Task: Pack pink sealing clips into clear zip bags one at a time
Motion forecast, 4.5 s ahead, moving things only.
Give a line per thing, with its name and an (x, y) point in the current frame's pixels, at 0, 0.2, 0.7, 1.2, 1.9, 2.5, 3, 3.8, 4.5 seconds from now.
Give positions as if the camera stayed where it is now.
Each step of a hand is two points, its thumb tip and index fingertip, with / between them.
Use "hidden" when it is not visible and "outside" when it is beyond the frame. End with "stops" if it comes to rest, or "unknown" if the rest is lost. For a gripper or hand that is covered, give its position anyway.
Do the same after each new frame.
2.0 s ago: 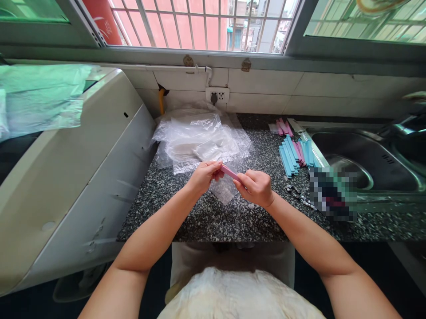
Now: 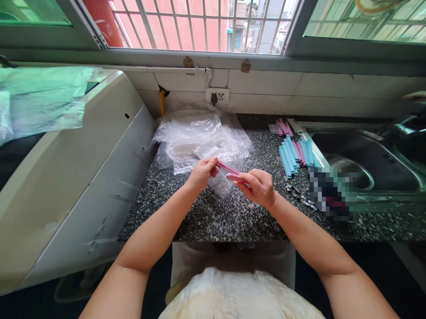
pink sealing clip: (231, 173) (235, 174) (240, 172) (240, 171) (240, 174) (241, 176) (242, 178) (244, 171) (244, 170)
small clear zip bag: (221, 183) (221, 181) (216, 175) (213, 174) (213, 176) (216, 177) (219, 179) (223, 177) (223, 176)
left hand: (221, 155)/(219, 167) (219, 153)/(216, 165) (212, 149)/(211, 160) (207, 149)/(207, 157) (208, 152)/(207, 157) (212, 149)/(209, 161) (214, 150)/(212, 163) (218, 155)/(216, 159) (220, 162)/(217, 161)
right hand: (237, 182)/(238, 177) (238, 182)/(241, 177) (242, 179)/(244, 175) (244, 178)/(246, 175) (244, 181)/(246, 178) (239, 182)/(243, 178) (236, 182)/(240, 175) (241, 173)/(243, 171) (243, 172)/(245, 170)

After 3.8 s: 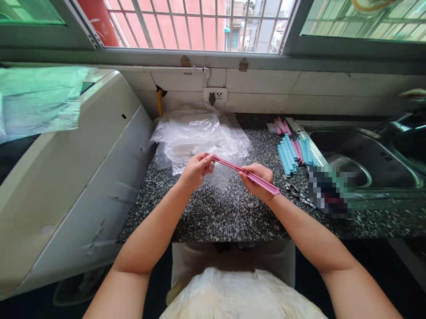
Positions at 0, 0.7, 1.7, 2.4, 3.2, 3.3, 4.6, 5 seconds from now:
right hand: (240, 173)/(242, 171) (242, 172)/(244, 170) (243, 169)/(245, 168) (240, 172)/(242, 170) (239, 173)/(241, 171) (239, 173)/(241, 171) (238, 176)/(235, 168) (239, 174)/(233, 170)

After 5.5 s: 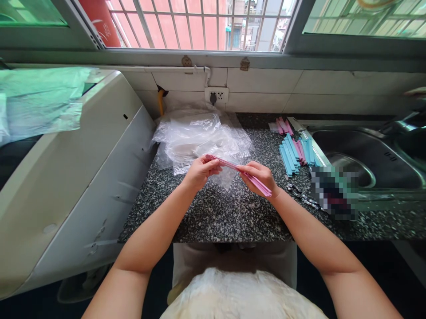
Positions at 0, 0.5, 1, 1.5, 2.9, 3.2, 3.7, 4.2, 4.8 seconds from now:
pink sealing clip: (240, 170) (240, 169) (242, 167) (233, 166) (229, 167) (231, 168) stops
left hand: (221, 161)/(218, 161) (220, 159)/(216, 160) (221, 158)/(216, 159) (220, 158)/(216, 159) (223, 160)/(217, 162) (227, 163)/(219, 164) (226, 161)/(219, 163) (228, 166)/(221, 164) (231, 168)/(226, 167)
right hand: (241, 174)/(234, 169) (240, 174)/(237, 167) (243, 172)/(244, 168) (243, 171)/(241, 166) (240, 170)/(240, 162) (244, 165)/(244, 164) (242, 167)/(244, 162) (245, 165)/(246, 163) (247, 161)/(248, 163)

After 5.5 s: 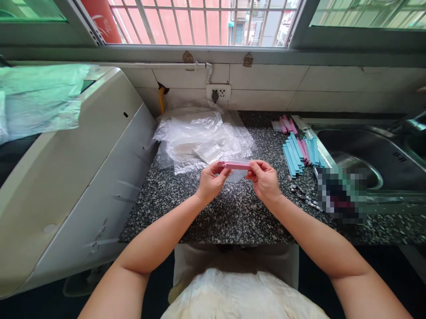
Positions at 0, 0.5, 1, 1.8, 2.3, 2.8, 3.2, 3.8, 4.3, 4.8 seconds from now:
pink sealing clip: (236, 165) (237, 165) (237, 165) (236, 165) (233, 168) (235, 173) (233, 173) (232, 176) stops
small clear zip bag: (236, 173) (236, 173) (236, 172) (233, 172) (228, 176) (227, 180) (225, 183) (223, 185) stops
left hand: (231, 167)/(231, 169) (230, 168)/(229, 169) (229, 167)/(226, 165) (225, 164)/(222, 163) (223, 160)/(220, 161) (228, 165)/(225, 166) (229, 166)/(225, 167) (230, 167)/(226, 170) stops
right hand: (250, 161)/(252, 164) (251, 160)/(253, 163) (252, 160)/(254, 163) (249, 163)/(250, 165) (244, 167)/(246, 169) (240, 171)/(240, 168) (235, 177)/(237, 179) (231, 179)/(236, 184) stops

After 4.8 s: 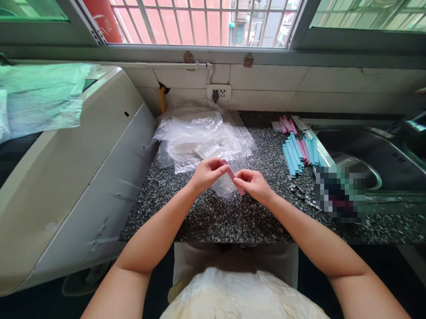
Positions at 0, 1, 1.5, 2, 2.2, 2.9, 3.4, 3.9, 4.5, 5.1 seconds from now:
pink sealing clip: (232, 176) (232, 176) (232, 177) (232, 177) (232, 177) (234, 176) (235, 170) (247, 160) (246, 161) (235, 169)
small clear zip bag: (224, 185) (224, 185) (224, 185) (224, 186) (224, 185) (226, 186) (234, 180) (245, 174) (243, 172) (235, 180)
left hand: (231, 167)/(227, 170) (231, 167)/(228, 171) (231, 167)/(227, 171) (231, 167)/(228, 171) (230, 167)/(227, 171) (231, 166)/(228, 171) (233, 167)/(226, 172) (236, 178)/(230, 182) (236, 177)/(229, 180) (233, 169)/(227, 174)
right hand: (231, 180)/(235, 183) (232, 179)/(235, 184) (231, 180)/(235, 184) (232, 179)/(235, 183) (232, 179)/(235, 183) (233, 178)/(239, 184) (239, 170)/(242, 175) (252, 160)/(253, 166) (251, 162)/(253, 166) (239, 170)/(242, 174)

